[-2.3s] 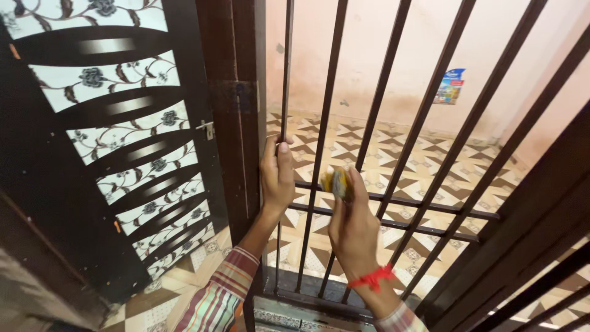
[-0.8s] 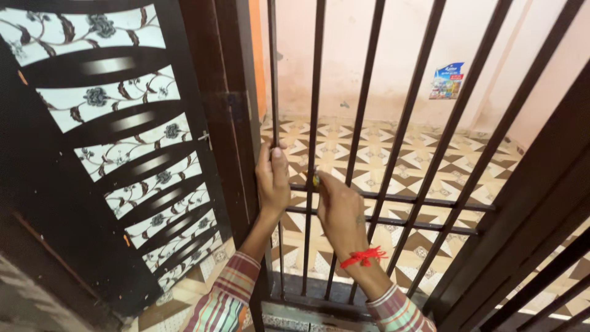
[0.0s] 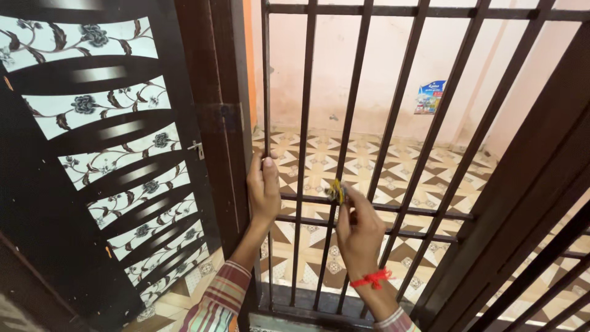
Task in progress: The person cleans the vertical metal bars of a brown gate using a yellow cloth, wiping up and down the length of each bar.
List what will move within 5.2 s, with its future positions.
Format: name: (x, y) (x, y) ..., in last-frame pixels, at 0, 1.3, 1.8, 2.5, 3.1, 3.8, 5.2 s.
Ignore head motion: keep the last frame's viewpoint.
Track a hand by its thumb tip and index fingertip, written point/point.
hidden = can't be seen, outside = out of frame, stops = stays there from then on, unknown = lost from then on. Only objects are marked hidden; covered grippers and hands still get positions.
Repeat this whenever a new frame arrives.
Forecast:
yellow patterned cloth: (336, 192) (343, 162) (351, 128) (348, 53) (356, 61) (367, 48) (345, 56)
left hand: (268, 161)/(277, 159) (269, 159)/(277, 158) (271, 159)/(279, 157) (267, 161)/(277, 161) (271, 160)/(280, 159) (273, 161)/(281, 161) (315, 51)/(316, 71)
right hand: (344, 206)/(345, 188) (338, 175)/(343, 144) (338, 145)/(338, 110) (347, 71)/(351, 41) (356, 69)/(353, 46) (346, 61)/(351, 45) (344, 63)/(342, 48)

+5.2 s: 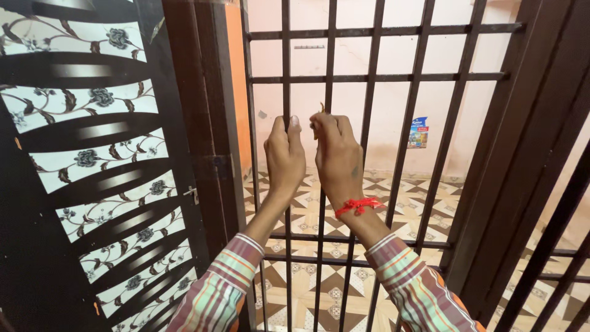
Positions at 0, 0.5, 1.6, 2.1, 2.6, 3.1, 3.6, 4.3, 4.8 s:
yellow patterned cloth: (319, 118) (316, 117) (326, 118) (318, 130) (330, 132) (356, 124) (356, 127) (355, 125) (370, 134)
left hand: (296, 114)/(298, 128) (286, 120)/(294, 142) (303, 127)/(305, 136) (304, 133)/(304, 141) stops
right hand: (319, 123)/(316, 112) (324, 111)/(322, 109) (318, 129)/(312, 109) (322, 130)/(313, 124) (336, 138)/(324, 129) (353, 134)/(354, 108) (363, 143)/(372, 97) (360, 134)/(367, 114) (378, 130)/(357, 141)

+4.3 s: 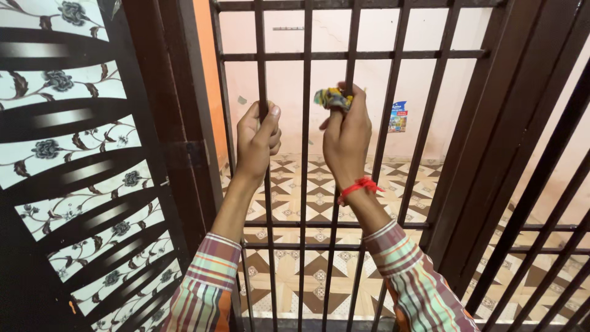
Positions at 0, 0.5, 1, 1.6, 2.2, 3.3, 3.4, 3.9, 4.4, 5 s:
yellow patterned cloth: (333, 99) (348, 107) (343, 122) (336, 158) (338, 159) (327, 195) (325, 205) (358, 232) (326, 221) (336, 227)
left hand: (277, 107)/(278, 116) (276, 105)/(275, 115) (276, 105)/(276, 115) (276, 106)/(277, 113) (276, 108)/(278, 116) (273, 108)/(276, 114) (273, 107)/(276, 112) (262, 104)/(269, 108) (253, 104)/(257, 108) (270, 111)/(273, 116)
right hand: (338, 107)/(345, 86) (356, 102)/(336, 114) (349, 112)/(333, 129) (341, 150)/(327, 158) (344, 149)/(327, 156) (335, 190)/(332, 177) (334, 201)/(336, 182) (365, 236)/(361, 219) (338, 240)/(329, 216) (343, 239)/(337, 213)

